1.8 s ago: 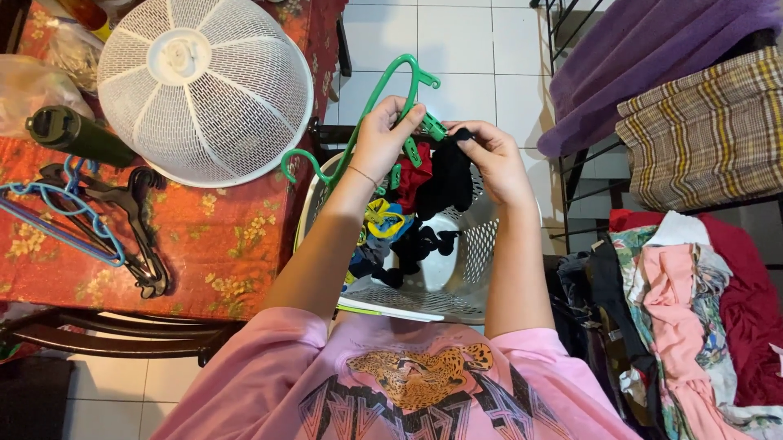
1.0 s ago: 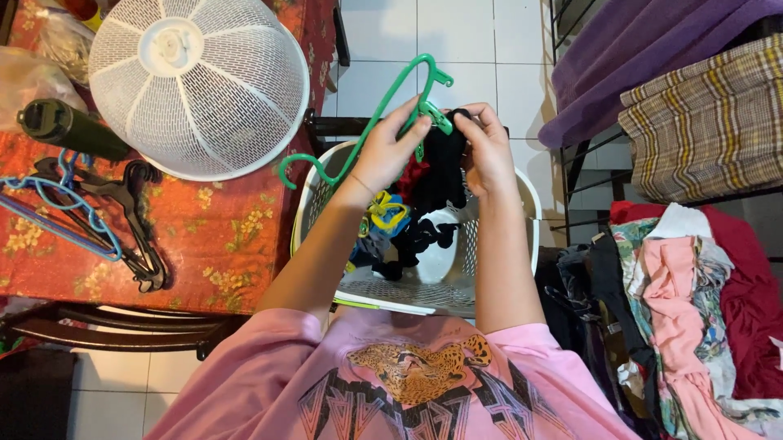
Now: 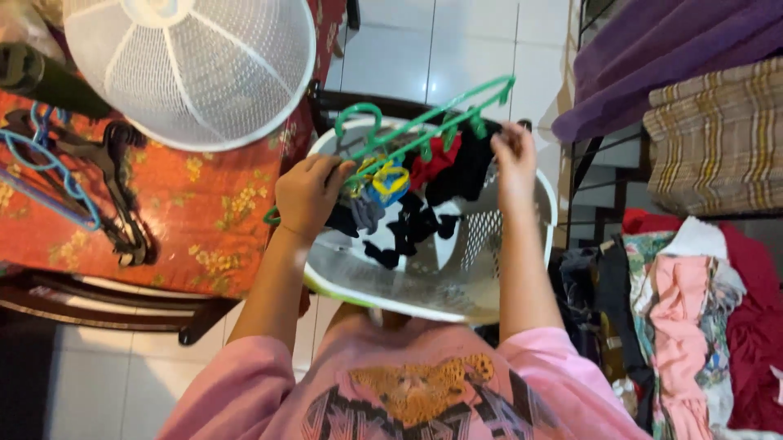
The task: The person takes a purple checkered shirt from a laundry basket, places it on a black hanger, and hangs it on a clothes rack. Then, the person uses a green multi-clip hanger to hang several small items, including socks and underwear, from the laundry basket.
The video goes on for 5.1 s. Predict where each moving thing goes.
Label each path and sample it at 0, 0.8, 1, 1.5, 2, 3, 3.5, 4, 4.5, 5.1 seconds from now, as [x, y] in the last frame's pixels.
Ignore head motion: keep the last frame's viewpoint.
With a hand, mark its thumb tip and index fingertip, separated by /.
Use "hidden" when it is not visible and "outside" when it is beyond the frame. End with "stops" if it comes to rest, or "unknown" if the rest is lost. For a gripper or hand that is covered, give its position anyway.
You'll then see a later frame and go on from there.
green multi-clip hanger: [398, 144] [391, 165] [391, 160] [398, 165] [441, 141] [472, 136] [467, 132] [458, 131] [437, 154] [439, 155]
black underwear: [465, 169] [454, 177] [454, 173] [460, 185] [504, 160] [518, 160] [517, 162] [506, 169] [487, 190] [483, 192]
black sock: [414, 226] [414, 226] [412, 228] [421, 246] [454, 214] [468, 225] [458, 241] [442, 223] [412, 227] [410, 234]
left hand: [356, 164]/[341, 167] [370, 170]/[354, 173] [370, 166]/[354, 169] [353, 145]/[338, 160] [381, 176]/[381, 170] [419, 179]/[421, 181] [412, 175]/[413, 169] [397, 192]/[398, 201] [383, 200]/[389, 191] [368, 194]/[382, 203]
right hand: [490, 136]/[503, 126] [416, 253]/[388, 220] [416, 245]/[394, 227] [421, 243]/[415, 236] [447, 222]/[437, 186] [470, 193]/[452, 182] [471, 188]/[448, 184] [485, 202]/[473, 201] [433, 252]/[437, 254] [468, 253]/[467, 250]

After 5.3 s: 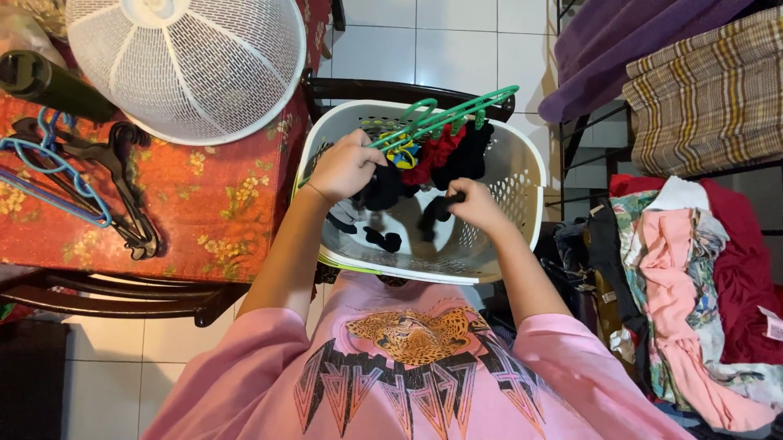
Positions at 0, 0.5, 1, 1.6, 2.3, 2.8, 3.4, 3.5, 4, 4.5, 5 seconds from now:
green multi-clip hanger: [428, 122] [427, 134] [433, 132] [422, 139] [404, 147] [400, 135] [400, 136] [401, 136] [404, 130] [398, 120] [396, 121]
black underwear: [469, 153] [465, 155] [465, 162] [456, 168] [454, 165] [450, 166] [449, 165] [450, 165] [447, 159] [432, 151] [427, 141]
black sock: [382, 187] [386, 194] [373, 205] [366, 231] [365, 228] [368, 223] [369, 223] [366, 223] [346, 188] [338, 155] [347, 140]
left hand: [369, 164]/[380, 169] [393, 172]/[385, 175] [392, 167]/[383, 178] [363, 169]/[382, 133] [347, 217]/[335, 192] [339, 203]/[330, 184] [334, 196]/[329, 180] [337, 196]/[329, 184] [313, 145]/[313, 167] [300, 124]/[305, 154] [300, 122]/[305, 154]
right hand: [451, 209]/[454, 203] [410, 207]/[416, 191] [377, 188]/[383, 182] [333, 194]/[340, 184] [332, 197]/[341, 205] [367, 203]/[360, 192] [359, 194]/[359, 185] [356, 194]/[356, 186] [373, 204]/[370, 183] [409, 244]/[405, 236] [366, 221]/[377, 213]

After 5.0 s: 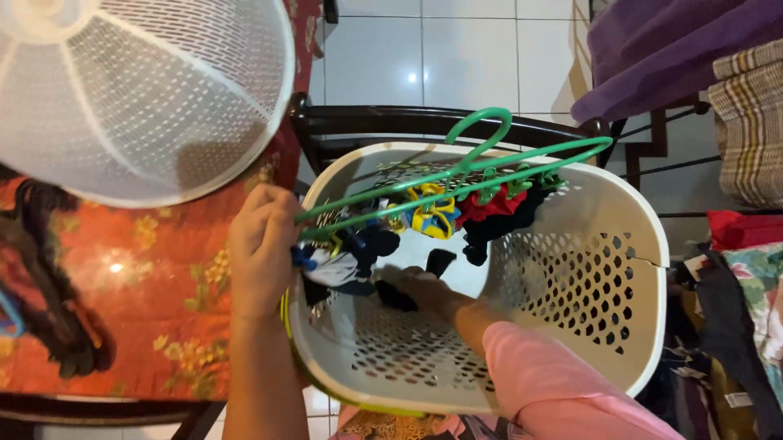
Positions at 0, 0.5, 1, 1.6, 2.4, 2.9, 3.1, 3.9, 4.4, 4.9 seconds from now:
green multi-clip hanger: [447, 181] [450, 177] [449, 177] [447, 83] [445, 95] stops
black underwear: [504, 220] [505, 212] [509, 208] [579, 185] [571, 193] stops
black sock: [373, 244] [377, 236] [375, 237] [371, 219] stops
black socks with gray-striped cuff: [398, 293] [433, 272] [460, 255] [477, 275] [519, 278] [482, 276] [489, 293] [468, 292] [520, 280] [570, 271]
left hand: [283, 196]/[295, 244] [285, 187]/[288, 246] [280, 187]/[288, 245] [231, 64]/[243, 121] [362, 108]/[331, 76] [460, 244]/[451, 215] [459, 249]/[479, 240] [458, 246]/[444, 218] [508, 270]/[497, 250] [361, 237]/[378, 196]
right hand: [382, 277]/[394, 265] [420, 234]/[428, 231] [481, 256]/[487, 254] [469, 282]/[480, 265] [517, 307]/[517, 275] [515, 275]/[517, 262] [551, 255]/[544, 258] [648, 226]/[598, 195] [584, 233]/[594, 224] [637, 223]/[643, 203]

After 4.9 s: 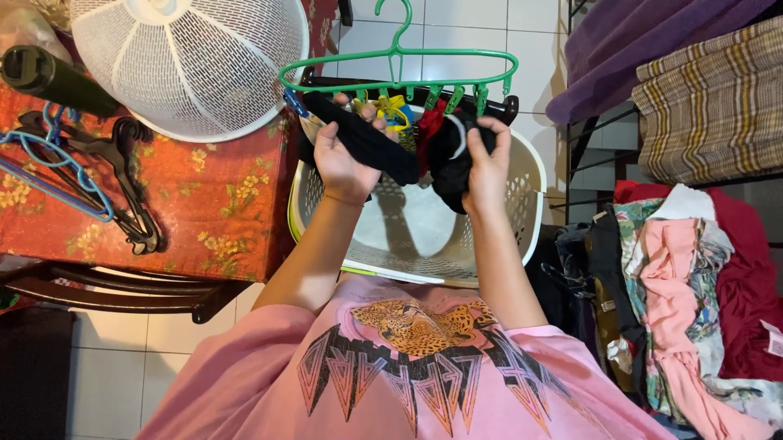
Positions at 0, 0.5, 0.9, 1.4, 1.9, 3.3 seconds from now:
black socks with gray-striped cuff: [450, 163] [425, 186] [431, 164] [423, 167] [409, 174] [372, 172]
left hand: [334, 124]/[343, 104] [325, 109]/[350, 129] [329, 132]/[359, 142] [413, 158]/[416, 143] [390, 153]/[394, 134] [363, 170]/[375, 155]
right hand: [473, 128]/[478, 119] [432, 141]/[423, 133] [433, 156]/[444, 130] [428, 152]/[429, 119] [458, 134]/[453, 124] [391, 212]/[392, 200]

